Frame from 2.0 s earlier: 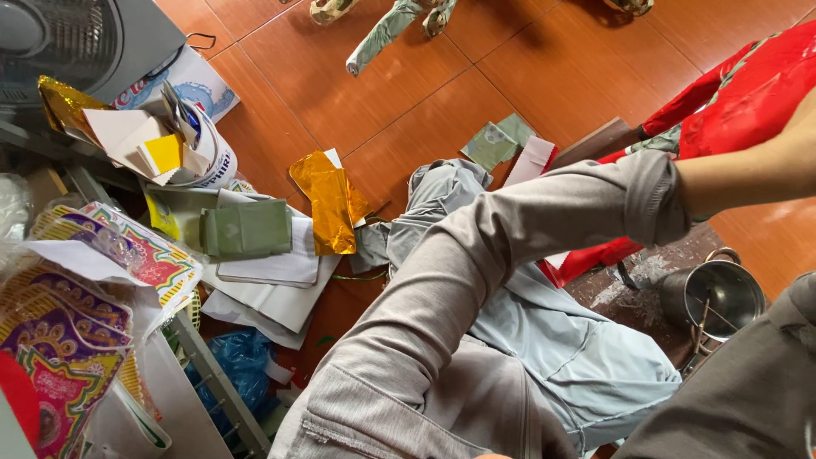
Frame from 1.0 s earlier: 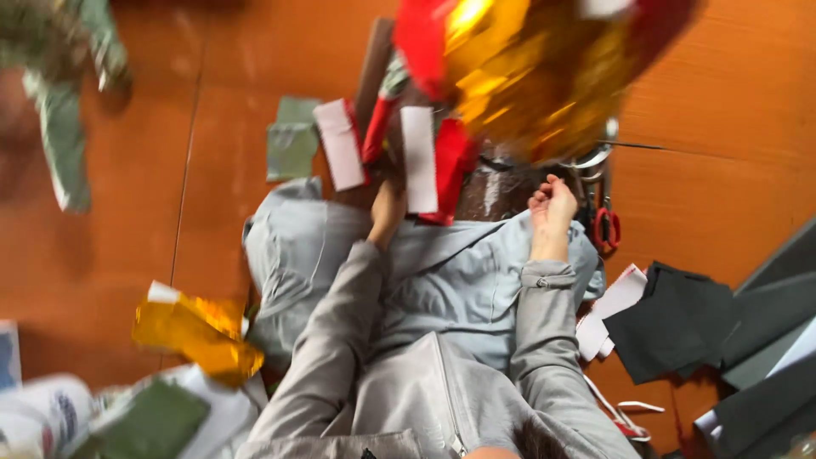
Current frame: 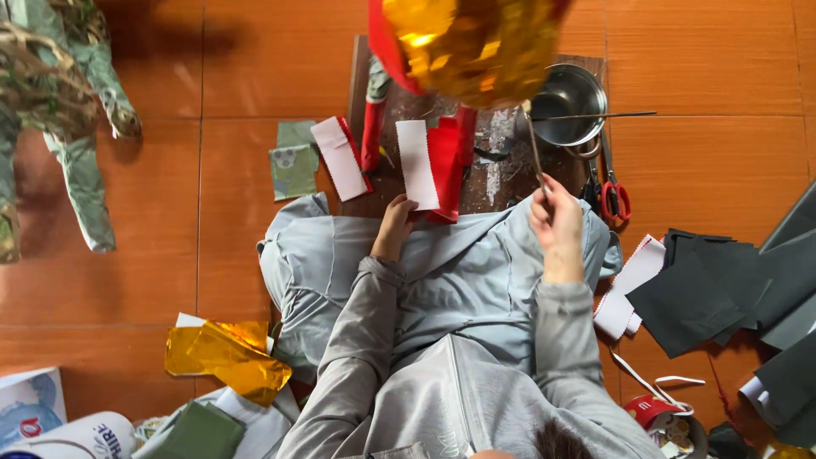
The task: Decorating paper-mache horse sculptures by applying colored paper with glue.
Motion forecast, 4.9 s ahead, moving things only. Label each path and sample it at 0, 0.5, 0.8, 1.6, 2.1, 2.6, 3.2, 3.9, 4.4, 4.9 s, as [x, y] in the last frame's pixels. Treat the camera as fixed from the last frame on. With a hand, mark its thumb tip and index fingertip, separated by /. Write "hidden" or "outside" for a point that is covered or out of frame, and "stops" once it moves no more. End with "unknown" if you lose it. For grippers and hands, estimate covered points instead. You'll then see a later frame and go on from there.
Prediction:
thin wooden glue brush: [535, 156] [437, 189] [410, 155] [454, 217] [414, 145] [408, 155] [558, 142] [545, 138] [544, 126] [544, 126]
red paper strip with white back: [416, 163] [400, 163] [397, 166] [409, 145] [411, 155] [409, 165] [390, 202] [387, 262] [394, 261] [383, 317]
left hand: [415, 200]/[419, 193] [417, 198]/[420, 189] [417, 207]/[418, 200] [414, 188]/[415, 189] [412, 194]/[418, 192] [413, 198]/[422, 194] [398, 202]/[409, 199] [398, 202]/[408, 190] [406, 194]/[414, 196] [420, 218]/[404, 193]
right hand: [550, 188]/[541, 175] [473, 219]/[467, 209] [431, 171]/[434, 171] [477, 244]/[472, 238] [436, 172]/[427, 157] [431, 183]/[423, 167] [551, 166]/[539, 163] [578, 155]/[550, 141] [455, 218]/[465, 182] [454, 215]/[450, 213]

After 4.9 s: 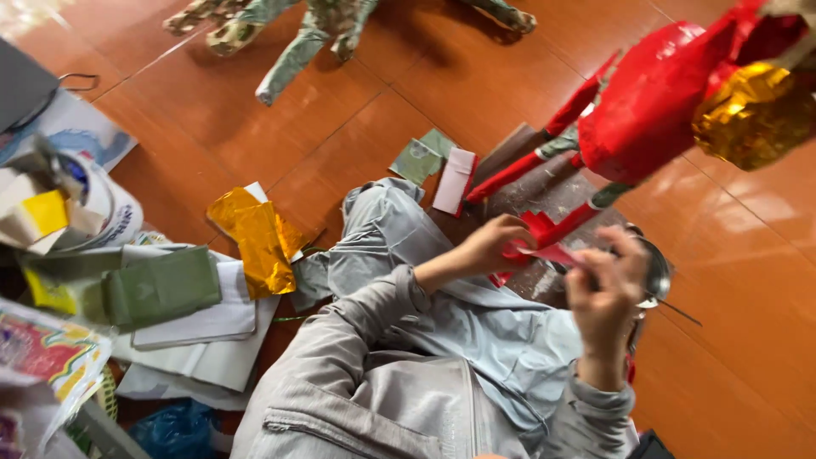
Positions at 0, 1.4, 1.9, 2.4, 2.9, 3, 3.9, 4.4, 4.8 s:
stack of red paper strips with white backs: [529, 235] [529, 235] [529, 235] [529, 235] [529, 235] [529, 235] [524, 250] [522, 253] [511, 260]

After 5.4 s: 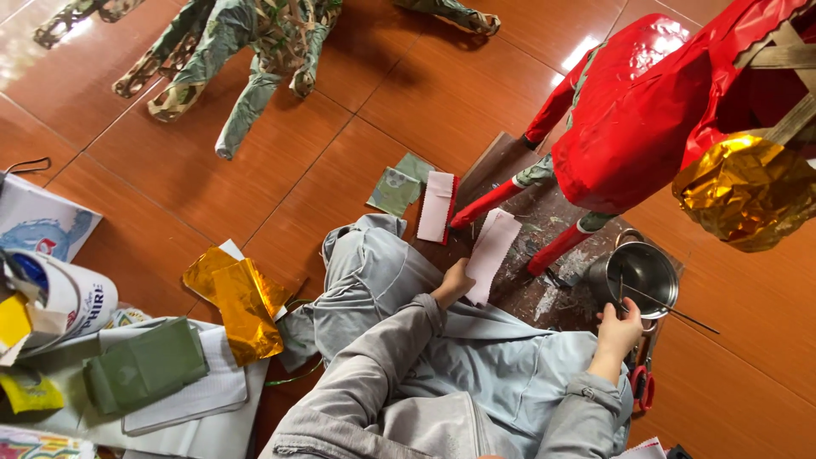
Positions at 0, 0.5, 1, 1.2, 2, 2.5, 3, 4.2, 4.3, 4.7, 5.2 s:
thin wooden glue brush: [621, 293] [632, 306] [620, 283] [667, 309] [518, 253] [526, 306] [533, 292] [534, 241] [533, 268] [558, 311] [651, 300]
stack of red paper strips with white backs: [491, 255] [494, 257] [498, 252] [502, 258] [507, 271] [508, 252] [507, 255] [504, 258] [505, 256] [505, 253] [497, 244]
red paper strip with white back: hidden hidden hidden hidden [501, 270] [503, 252] [502, 255] [498, 258] [498, 254] [498, 251] [527, 268]
left hand: [476, 280]/[470, 259] [474, 279]/[468, 265] [471, 271]/[474, 265] [479, 272]/[480, 271] [488, 291]/[486, 290] [487, 274]/[491, 277] [488, 277]/[495, 280] [484, 278]/[492, 282] [484, 273]/[492, 277] [482, 269]/[489, 272] [505, 259]/[516, 268]
right hand: [612, 300]/[623, 296] [634, 304]/[630, 301] [612, 313]/[620, 301] [646, 330]/[639, 318] [532, 284]/[529, 271] [530, 344]/[528, 333] [542, 332]/[541, 319] [532, 289]/[537, 270] [536, 312]/[538, 295] [561, 358]/[561, 344] [544, 296]/[551, 276]

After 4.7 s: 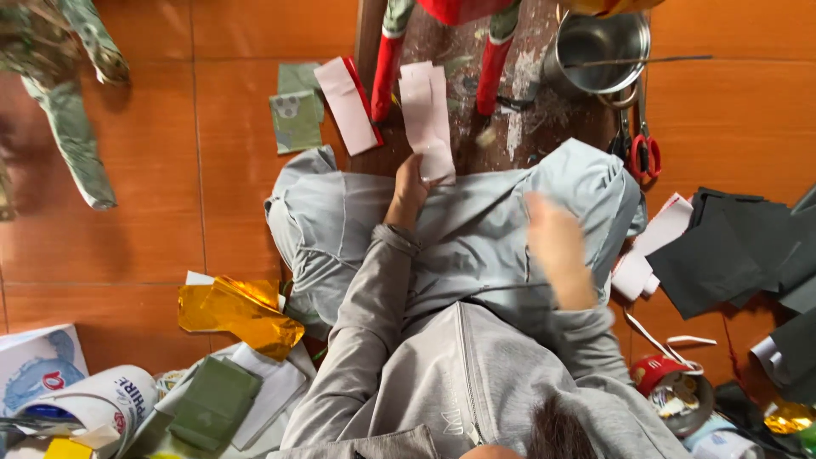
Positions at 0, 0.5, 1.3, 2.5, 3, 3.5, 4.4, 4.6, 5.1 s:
thin wooden glue brush: [507, 168] [605, 108] stops
stack of red paper strips with white backs: [432, 120] [418, 132] stops
red paper strip with white back: [425, 122] [449, 151] [503, 174] hidden outside outside outside hidden hidden
left hand: [420, 153]/[429, 150] [425, 148]/[442, 149] [450, 178]/[389, 132] unknown
right hand: [534, 210]/[529, 195] [479, 178]/[472, 156] [638, 198]/[628, 193] unknown

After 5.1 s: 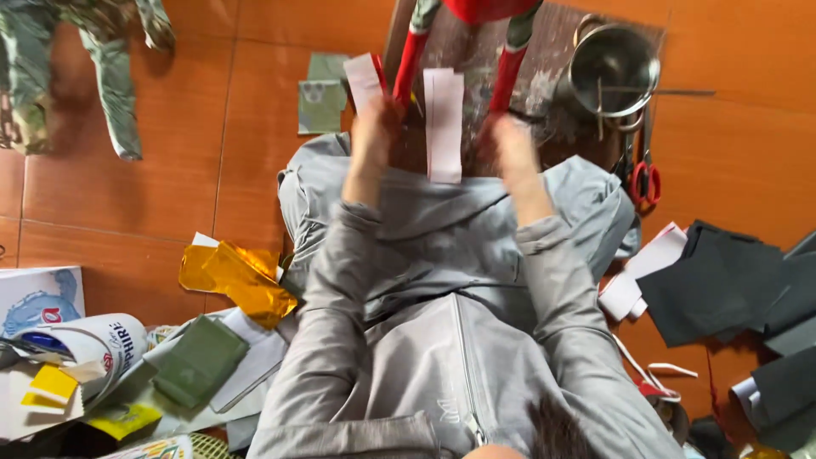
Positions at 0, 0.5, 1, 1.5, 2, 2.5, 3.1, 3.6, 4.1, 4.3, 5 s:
thin wooden glue brush: [600, 108] [600, 108] [609, 116] [618, 123] [636, 124] [488, 125] [488, 123] [503, 190] [521, 185] [516, 202] [653, 151]
stack of red paper strips with white backs: [444, 125] [445, 146] [476, 129] [484, 134] [476, 134] [478, 138] [473, 141] [479, 128] [485, 121] [489, 123] [480, 221]
left hand: [380, 96]/[391, 101] [447, 170]/[443, 175] [469, 140]/[466, 117] [460, 161]/[454, 159] [453, 165]/[451, 165] [459, 170]/[453, 170] [461, 175]/[464, 182] [467, 168]/[477, 170] [463, 156]/[472, 154] [467, 156]/[474, 156] [454, 146]/[484, 155]
right hand: [500, 116]/[487, 125] [467, 179]/[461, 173] [579, 136]/[588, 124] [594, 155]/[608, 139] [615, 187]/[602, 180] [504, 158]/[499, 146] [500, 169]/[497, 149] [528, 233]/[520, 220] [535, 242]/[530, 224] [535, 244]/[530, 230] [497, 153]/[503, 148]

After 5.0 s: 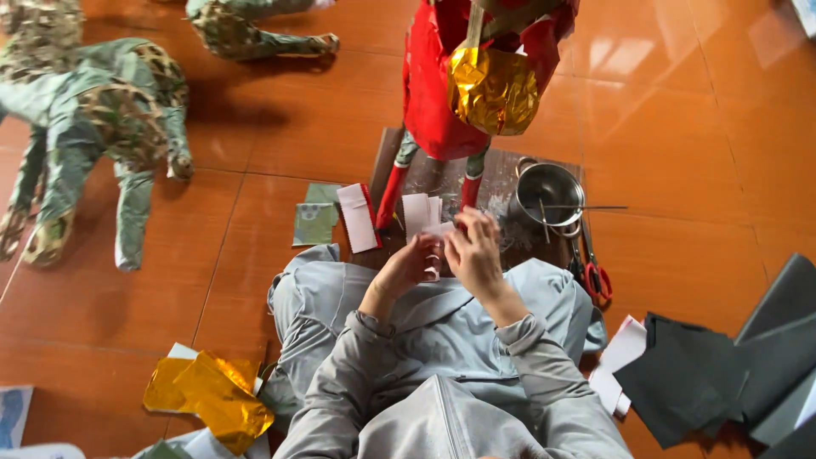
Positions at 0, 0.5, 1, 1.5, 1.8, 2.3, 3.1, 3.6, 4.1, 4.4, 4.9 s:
red paper strip with white back: [437, 237] [479, 165] [506, 228] [475, 87] outside outside outside outside [454, 0] [493, 48] hidden
left hand: [415, 235]/[440, 242] [360, 188]/[360, 147] [447, 253]/[457, 214] [304, 9]/[308, 21] outside outside outside [379, 1]/outside [438, 38]/outside [431, 60]/[427, 27] [396, 251]/[393, 254]
right hand: [447, 237]/[451, 233] [524, 202]/[527, 197] [565, 190]/[564, 197] outside outside outside outside [477, 10]/outside [439, 70]/[470, 31] [444, 100]/[468, 71] [532, 226]/[540, 219]

